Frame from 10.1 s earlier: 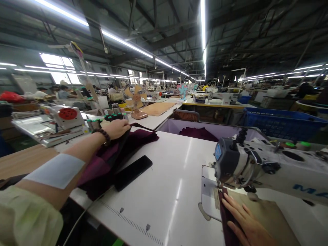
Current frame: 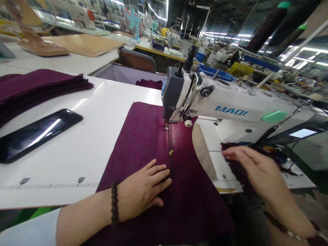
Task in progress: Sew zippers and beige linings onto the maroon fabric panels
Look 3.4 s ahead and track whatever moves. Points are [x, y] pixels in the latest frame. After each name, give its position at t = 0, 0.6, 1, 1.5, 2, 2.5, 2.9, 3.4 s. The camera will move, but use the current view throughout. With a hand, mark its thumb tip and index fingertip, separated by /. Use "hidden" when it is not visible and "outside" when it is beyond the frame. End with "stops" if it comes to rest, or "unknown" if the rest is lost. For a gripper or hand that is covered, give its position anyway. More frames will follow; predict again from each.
maroon fabric panel with zipper: [161, 174] [158, 160] [157, 153] [155, 153] [157, 147] [156, 145] [155, 146] [157, 142]
beige fabric lining: [204, 154] [204, 154] [204, 154] [204, 154] [202, 145] [199, 139] stops
left hand: [166, 204]/[172, 182] [168, 203]/[174, 181] [166, 199]/[173, 178] [166, 200]/[171, 177] [167, 175]/[171, 162] [166, 155]/[169, 149] [162, 148]/[169, 141] [165, 155]/[170, 139]
right hand: [230, 151]/[222, 154] [180, 166]/[171, 152] [177, 164]/[170, 151] [177, 164]/[169, 150] [175, 150]/[170, 139] [172, 138]/[169, 129] [170, 132]/[168, 132] [170, 130]/[168, 133]

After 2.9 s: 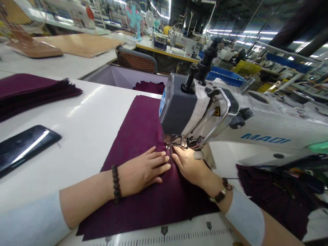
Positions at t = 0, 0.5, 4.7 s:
maroon fabric panel with zipper: [154, 174] [156, 167] [196, 153]
beige fabric lining: [209, 157] [208, 156] [195, 199]
left hand: [163, 179]/[171, 168] [166, 188]/[173, 165] [154, 154]/[166, 153]
right hand: [173, 154]/[171, 152] [173, 149]/[171, 152] [225, 203]/[209, 191]

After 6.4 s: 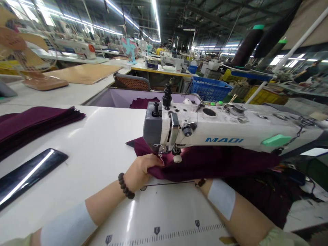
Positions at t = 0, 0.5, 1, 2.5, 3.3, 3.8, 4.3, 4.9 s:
maroon fabric panel with zipper: [197, 163] [197, 162] [193, 166] [191, 167] [191, 167] [192, 167] [190, 169] [187, 171]
left hand: [157, 165]/[163, 170] [162, 161]/[159, 166] [163, 181]/[158, 168] [162, 188]/[162, 161] [162, 186]/[163, 161] [164, 187]/[162, 160] [163, 186]/[158, 161] [163, 185]/[158, 162]

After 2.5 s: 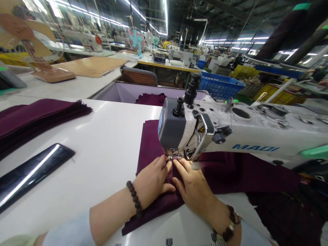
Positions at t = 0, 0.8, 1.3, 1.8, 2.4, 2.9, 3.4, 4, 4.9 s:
left hand: [173, 193]/[172, 163] [173, 191]/[173, 163] [174, 191]/[172, 162] [173, 190]/[168, 162] [174, 190]/[168, 163] [175, 189]/[169, 163] [175, 190]/[168, 163] [174, 188]/[171, 162] [174, 184]/[171, 159]

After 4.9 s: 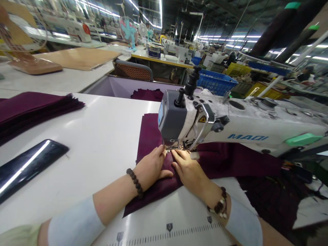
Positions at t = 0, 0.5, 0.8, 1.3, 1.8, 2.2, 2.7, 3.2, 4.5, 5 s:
maroon fabric panel with zipper: [201, 163] [201, 198] [192, 204] [182, 203] [179, 197] [179, 198] [177, 198] [176, 199] [203, 222] [204, 206]
left hand: [173, 176]/[169, 153] [154, 149]/[159, 148] [164, 171]/[166, 161] [165, 196]/[168, 165] [165, 200]/[169, 162] [163, 203]/[169, 163] [165, 202]/[170, 165] [161, 200]/[169, 163] outside outside
right hand: [175, 162]/[170, 152] [193, 191]/[180, 181] [189, 175]/[178, 163] [178, 175]/[176, 158] [175, 164]/[173, 151] [176, 163]/[171, 151] [177, 163]/[171, 152] [176, 162]/[170, 150] outside outside/[204, 239]

